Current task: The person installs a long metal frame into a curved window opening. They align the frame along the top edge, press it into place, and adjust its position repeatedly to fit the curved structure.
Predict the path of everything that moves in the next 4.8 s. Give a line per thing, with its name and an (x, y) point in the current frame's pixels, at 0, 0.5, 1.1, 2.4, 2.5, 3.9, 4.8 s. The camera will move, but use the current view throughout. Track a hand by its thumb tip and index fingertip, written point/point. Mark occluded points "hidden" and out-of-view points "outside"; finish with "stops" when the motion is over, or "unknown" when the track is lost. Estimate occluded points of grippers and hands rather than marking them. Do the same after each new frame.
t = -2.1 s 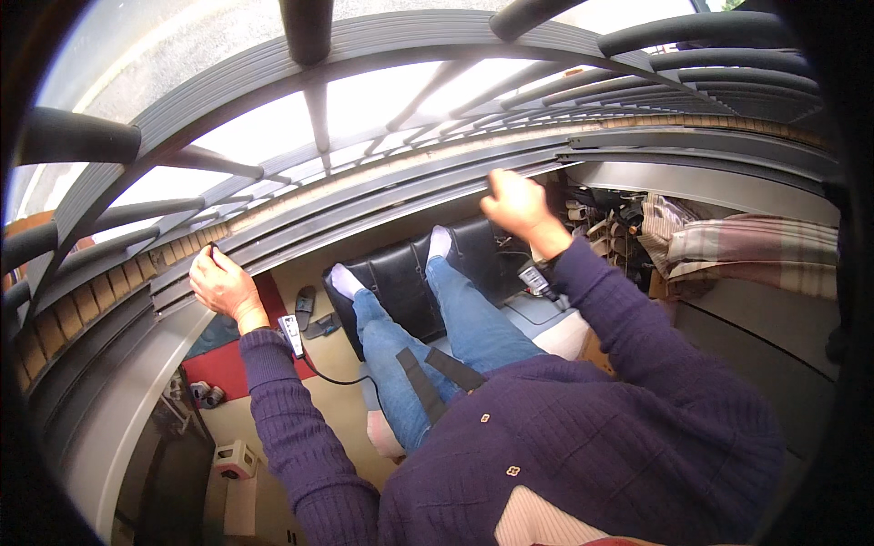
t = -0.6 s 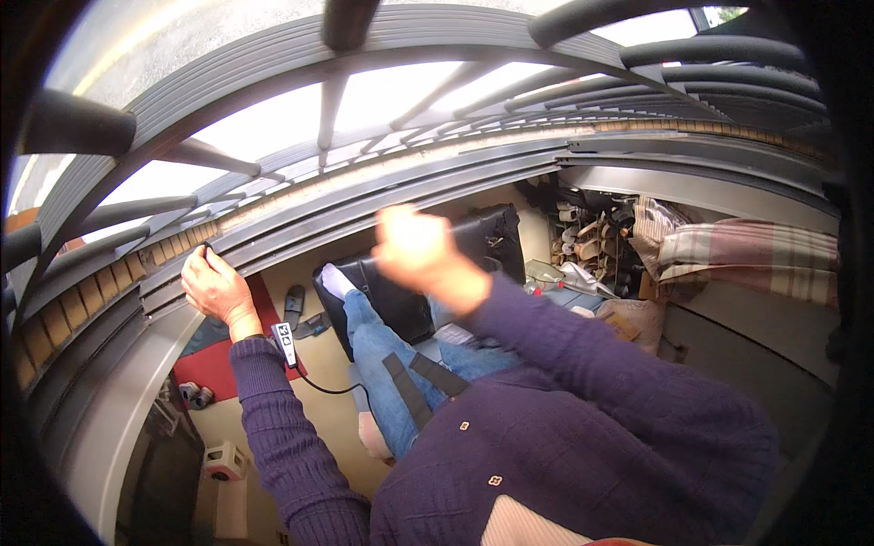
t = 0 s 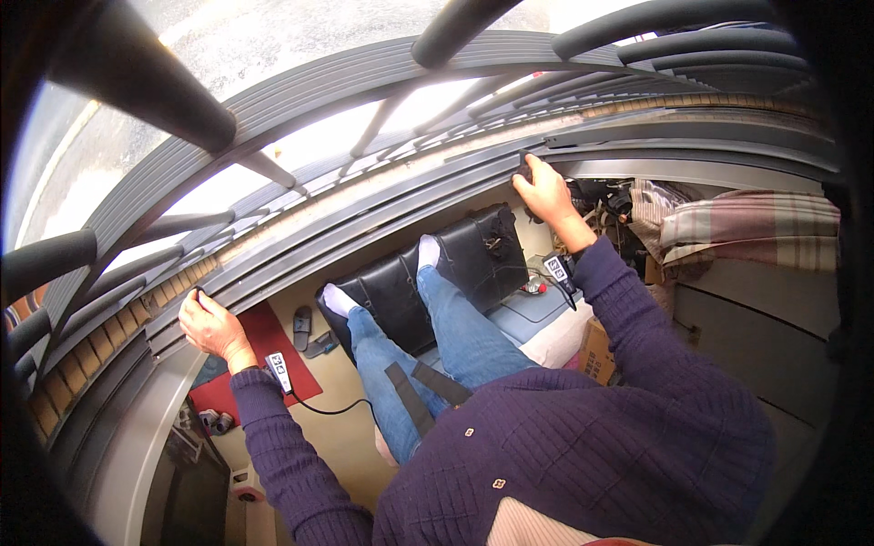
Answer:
black wiping cloth: (524, 168) (520, 167) (315, 255) (255, 290) (274, 281) (299, 262) (205, 318)
black wiping cloth: (198, 292) (200, 290) (201, 288) (180, 344) (183, 347) (172, 303) (170, 304)
left hand: (200, 293)/(193, 290) (201, 290)/(194, 289) (204, 290)/(197, 286) (160, 340)/(162, 331) (159, 349)/(161, 339) (172, 306)/(167, 304) (171, 305)/(166, 304)
right hand: (515, 175)/(525, 157) (514, 177)/(521, 168) (322, 275)/(308, 239) (251, 303)/(242, 264) (269, 292)/(259, 252) (305, 281)/(289, 244) (198, 326)/(192, 301)

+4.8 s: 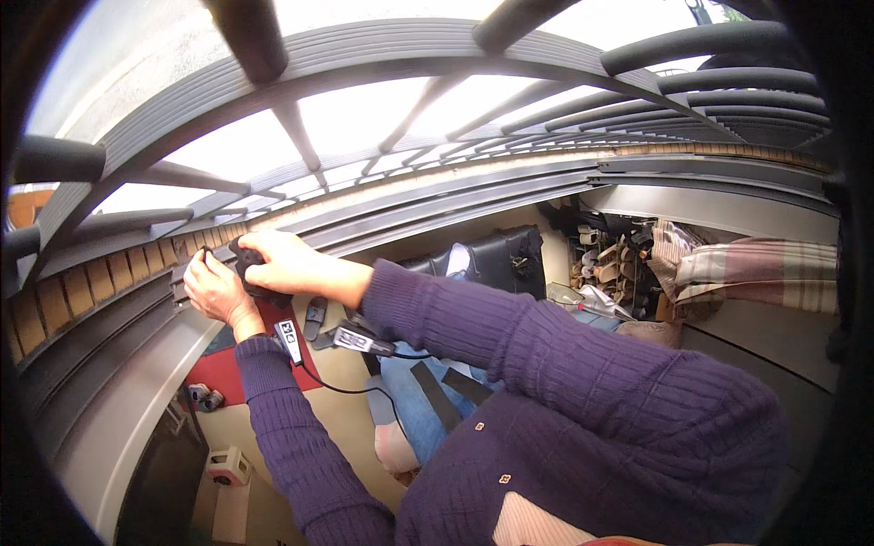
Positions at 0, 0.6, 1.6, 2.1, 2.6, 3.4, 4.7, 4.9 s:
black wiping cloth: (254, 269) (559, 189) (555, 180) (488, 191) (604, 173) (605, 172) hidden hidden
black wiping cloth: (206, 253) (202, 256) (186, 270) (186, 269) (184, 270) (183, 272) stops
right hand: (246, 275)/(241, 249) (557, 185)/(555, 166) (555, 190)/(552, 180) (495, 204)/(486, 184) (597, 164)/(599, 164) (602, 170)/(601, 171) (563, 172)/(568, 177) (491, 197)/(496, 190)

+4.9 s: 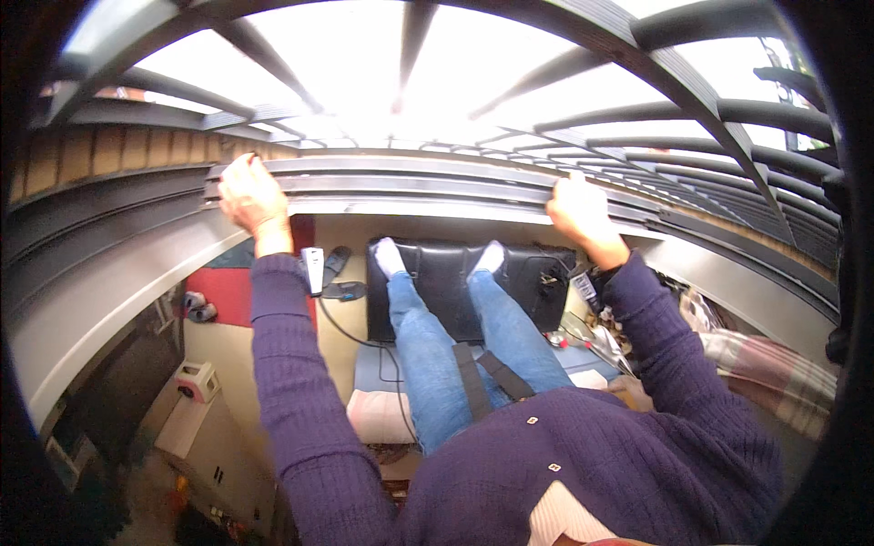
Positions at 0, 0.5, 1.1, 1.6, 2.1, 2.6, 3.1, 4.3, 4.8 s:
black wiping cloth: hidden (366, 168) (356, 171) (313, 180) (310, 180) (310, 175) (311, 179) (293, 163) (360, 157)
black wiping cloth: (221, 177) (224, 183) (247, 237) (218, 192) (228, 204) (238, 215) (253, 221) (259, 203) (333, 168)
left hand: (256, 159)/(248, 155) (231, 178)/(225, 176) (240, 237)/(239, 232) (233, 201)/(218, 193) (239, 190)/(236, 192) (226, 192)/(222, 191) (252, 194)/(246, 178) (257, 199)/(256, 180) (332, 179)/(333, 155)
right hand: (556, 202)/(562, 198) (390, 190)/(370, 166) (368, 186)/(357, 169) (322, 193)/(319, 178) (320, 193)/(317, 180) (319, 196)/(316, 185) (318, 193)/(317, 183) (277, 204)/(274, 189) (370, 184)/(363, 155)

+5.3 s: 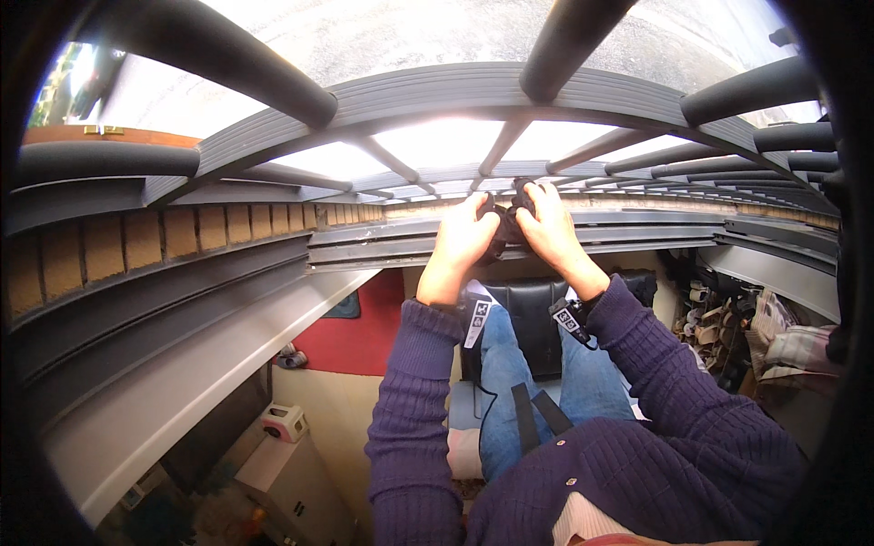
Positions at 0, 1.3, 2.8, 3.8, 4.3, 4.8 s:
black wiping cloth: (522, 205) (463, 242) (384, 242) (380, 248) (392, 243) (537, 211)
black wiping cloth: (494, 227) (322, 262) (361, 251) (367, 252) (374, 252) (511, 214)
left hand: (488, 217)/(480, 201) (329, 267)/(314, 254) (359, 260)/(355, 247) (369, 256)/(367, 239) (374, 255)/(375, 240) (511, 196)/(498, 199)
right hand: (521, 209)/(526, 186) (470, 261)/(461, 238) (382, 263)/(382, 248) (379, 259)/(378, 246) (390, 258)/(389, 243) (534, 196)/(538, 181)

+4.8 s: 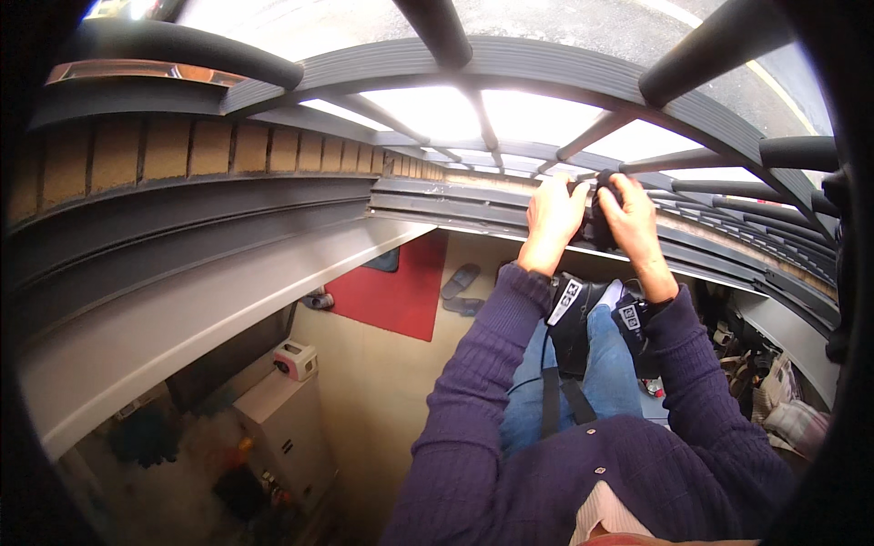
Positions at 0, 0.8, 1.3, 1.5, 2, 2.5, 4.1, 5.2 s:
black wiping cloth: (604, 207) (486, 200) (384, 203) (384, 204) (404, 196) (391, 204) (557, 250) (659, 292)
black wiping cloth: (578, 205) (484, 256) (442, 286) (447, 285) (450, 275) (454, 279) hidden hidden
left hand: (582, 187)/(568, 187) (472, 236)/(474, 225) (430, 277)/(434, 267) (436, 274)/(442, 267) (449, 270)/(447, 254) (445, 268)/(449, 260) (396, 209)/(379, 210) (377, 205)/(374, 205)
right hand: (604, 192)/(610, 180) (501, 218)/(486, 194) (402, 217)/(383, 204) (399, 216)/(382, 201) (384, 219)/(389, 214) (401, 214)/(389, 203) (554, 257)/(550, 235) (659, 298)/(661, 283)

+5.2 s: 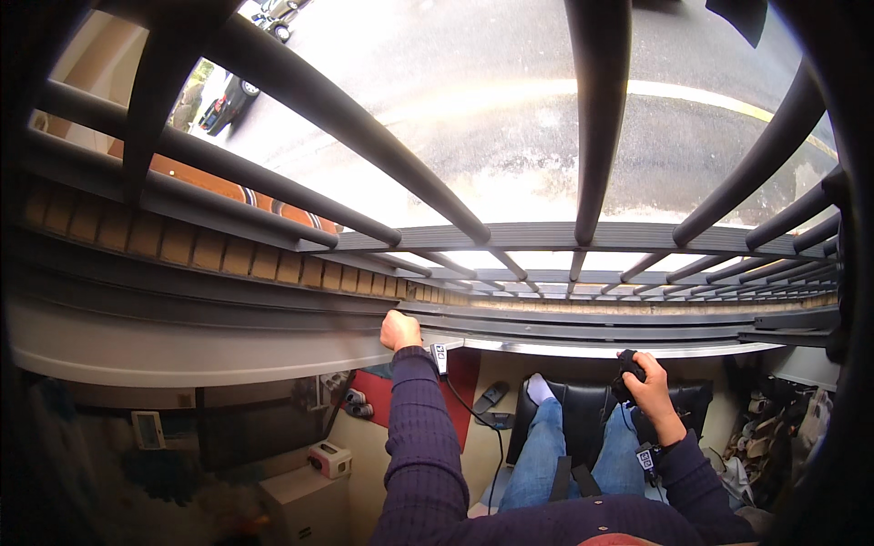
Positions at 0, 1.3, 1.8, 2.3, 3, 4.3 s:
black wiping cloth: (628, 371) (677, 385) (717, 409) (708, 420) (711, 418) (714, 380)
black wiping cloth: hidden (581, 315) (608, 269) (606, 239) (601, 229) (445, 350)
left hand: (402, 320)/(401, 321) (579, 291)/(578, 291) (610, 240)/(602, 238) (596, 216)/(589, 214) (593, 216)/(585, 214) (443, 334)/(434, 331)
right hand: (628, 376)/(629, 363) (676, 388)/(677, 370) (711, 416)/(714, 397) (707, 427)/(714, 414) (709, 424)/(716, 411) (713, 379)/(717, 359)

